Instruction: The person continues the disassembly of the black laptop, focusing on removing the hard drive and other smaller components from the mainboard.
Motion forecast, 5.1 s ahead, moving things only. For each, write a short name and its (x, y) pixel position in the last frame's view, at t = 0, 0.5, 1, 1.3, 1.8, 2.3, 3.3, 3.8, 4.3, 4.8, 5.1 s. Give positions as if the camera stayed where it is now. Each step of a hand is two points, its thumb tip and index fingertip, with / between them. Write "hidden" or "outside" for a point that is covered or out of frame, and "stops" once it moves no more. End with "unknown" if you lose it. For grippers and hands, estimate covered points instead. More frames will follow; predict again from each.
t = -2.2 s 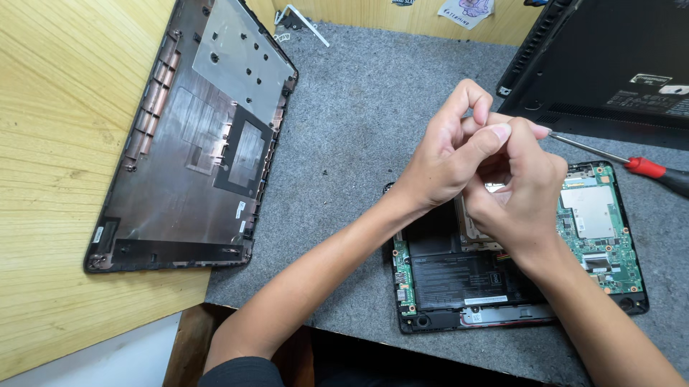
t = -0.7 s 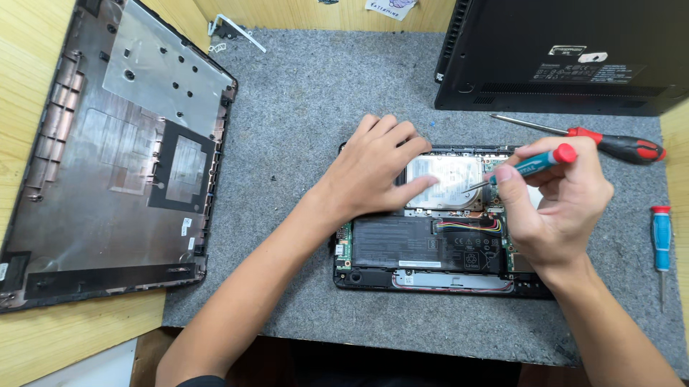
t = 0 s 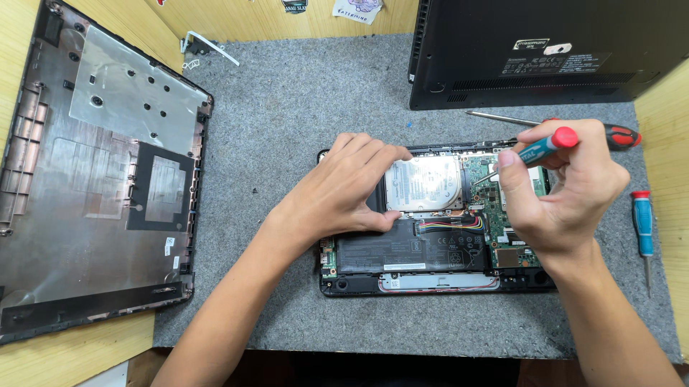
teal precision screwdriver with red cap: (530, 155) (532, 138) (537, 133) (551, 140) (498, 148) (544, 140) (505, 192) (503, 197) (520, 178) (502, 194) (495, 198)
opened black laptop with exposed mainboard: (439, 219) (441, 217) (389, 190) stops
left hand: (393, 216)/(404, 162) (402, 214)/(399, 173) (348, 186)/(340, 157) (211, 116)/(239, 102) (256, 197)/(256, 183) (238, 190)/(246, 185) (241, 206)/(247, 181) (229, 202)/(236, 180) (259, 194)/(265, 179) (382, 250)/(393, 191) (384, 249)/(394, 191)
right hand: (507, 148)/(530, 142) (513, 132)/(532, 124) (543, 109)/(549, 115) (546, 111)/(542, 110) (488, 160)/(492, 154) (523, 138)/(538, 125) (485, 190)/(499, 175) (480, 195)/(501, 181) (500, 172)/(522, 158) (482, 192)/(507, 178) (474, 197)/(503, 179)

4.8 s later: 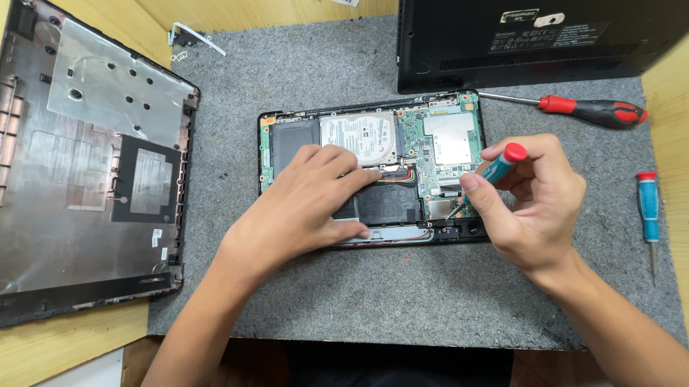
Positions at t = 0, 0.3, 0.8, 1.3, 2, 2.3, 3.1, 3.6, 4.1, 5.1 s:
teal precision screwdriver with red cap: (488, 176) (480, 180) (483, 169) (475, 178) (456, 179) (447, 180) (432, 176) (443, 166) (458, 153) (455, 167)
left hand: (367, 238)/(377, 177) (369, 236)/(378, 176) (389, 182)/(378, 176) (404, 180)/(392, 173) (479, 141)/(458, 148) (463, 140)/(509, 160) (464, 118)/(509, 125) (452, 178)/(487, 155) (453, 159)/(497, 124) (472, 179)/(448, 160)
right hand: (467, 175)/(493, 159) (458, 180)/(488, 160) (466, 163)/(496, 148) (455, 174)/(485, 157) (449, 178)/(461, 175) (445, 190)/(437, 175) (447, 167)/(450, 167) (445, 189)/(436, 160) (446, 183)/(427, 178) (453, 184)/(464, 178)

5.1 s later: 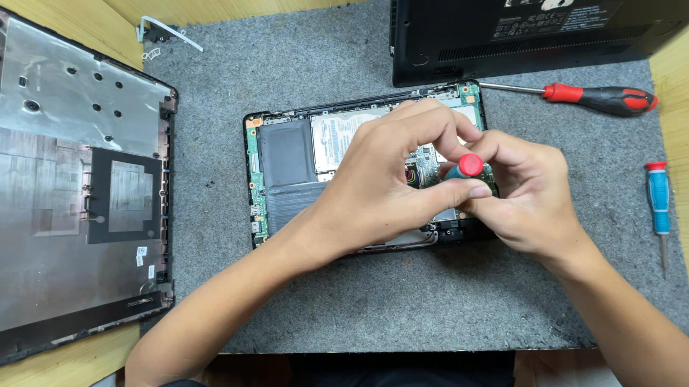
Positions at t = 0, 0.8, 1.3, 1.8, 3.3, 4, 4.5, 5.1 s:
teal precision screwdriver with red cap: (459, 172) (450, 173) (440, 172) (451, 169) (466, 174) (444, 176) (533, 117) outside
left hand: (480, 188)/(454, 169) (486, 199)/(439, 167) (480, 195)/(440, 171) (485, 186)/(438, 173) (475, 196)/(486, 116) (478, 219)/(464, 135) (442, 172)/(468, 151) (530, 152)/(563, 141)
right hand: (455, 186)/(467, 180) (447, 192)/(461, 177) (449, 186)/(456, 187) (475, 186)/(470, 196) (465, 194)/(431, 177) (454, 194)/(440, 189) (506, 136)/(495, 121) (687, 96)/outside

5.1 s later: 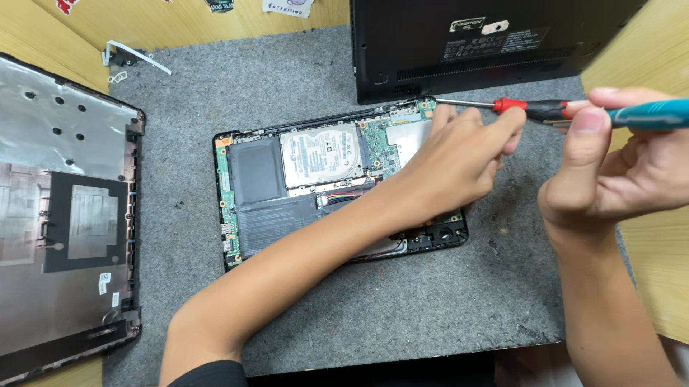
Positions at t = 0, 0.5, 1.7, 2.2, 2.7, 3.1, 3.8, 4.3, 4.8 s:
teal precision screwdriver with red cap: (635, 116) (565, 91) (482, 181) (489, 182) (489, 182) (482, 183) (487, 190) (491, 196) (492, 190)
left hand: (481, 161)/(507, 150) (467, 137)/(472, 133) (375, 146)/(393, 148) (377, 148)/(395, 151) (377, 149)/(395, 152) (380, 150)/(396, 152) (499, 211)/(528, 199) (497, 216)/(513, 182) (491, 208)/(513, 176)
right hand: (597, 107)/(603, 103) (527, 103)/(556, 69) (453, 188)/(465, 180) (459, 193)/(471, 185) (458, 194)/(471, 183) (454, 195)/(467, 184) (502, 217)/(499, 224) (484, 216)/(485, 205) (477, 208)/(476, 213)

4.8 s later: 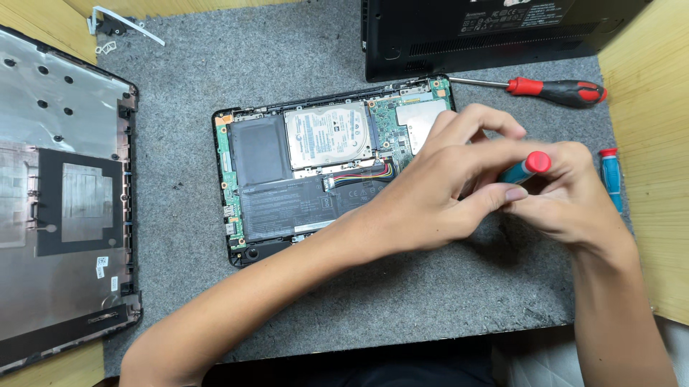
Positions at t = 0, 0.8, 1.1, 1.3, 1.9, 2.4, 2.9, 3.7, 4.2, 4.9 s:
teal precision screwdriver with red cap: (515, 174) (504, 178) (502, 183) (509, 176) (511, 170) (518, 162) (533, 155) (492, 163) (530, 150) (515, 158)
left hand: (515, 192)/(541, 159) (525, 203)/(530, 168) (520, 206)/(509, 179) (501, 178)/(522, 164) (376, 99)/(371, 92) stops
right hand: (495, 193)/(494, 197) (497, 195)/(502, 185) (495, 204)/(478, 193) (487, 197)/(503, 202) (501, 185)/(549, 129) (491, 177)/(575, 127) (514, 171)/(551, 109) (488, 156)/(498, 110) (517, 153)/(557, 96) (504, 158)/(540, 112)

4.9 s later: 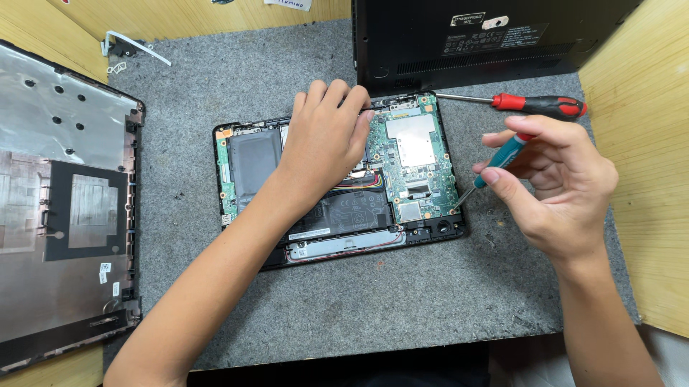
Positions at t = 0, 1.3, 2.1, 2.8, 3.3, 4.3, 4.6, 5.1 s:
teal precision screwdriver with red cap: (493, 168) (489, 170) (491, 170) (494, 182) (528, 177) (473, 175) (472, 171) (513, 151)
right hand: (484, 168)/(514, 124) (480, 174)/(509, 134) (482, 174)/(511, 134) (479, 190)/(487, 171) (531, 185)/(552, 153) (472, 164)/(478, 123) (478, 160)/(475, 121) (506, 144)/(530, 95)

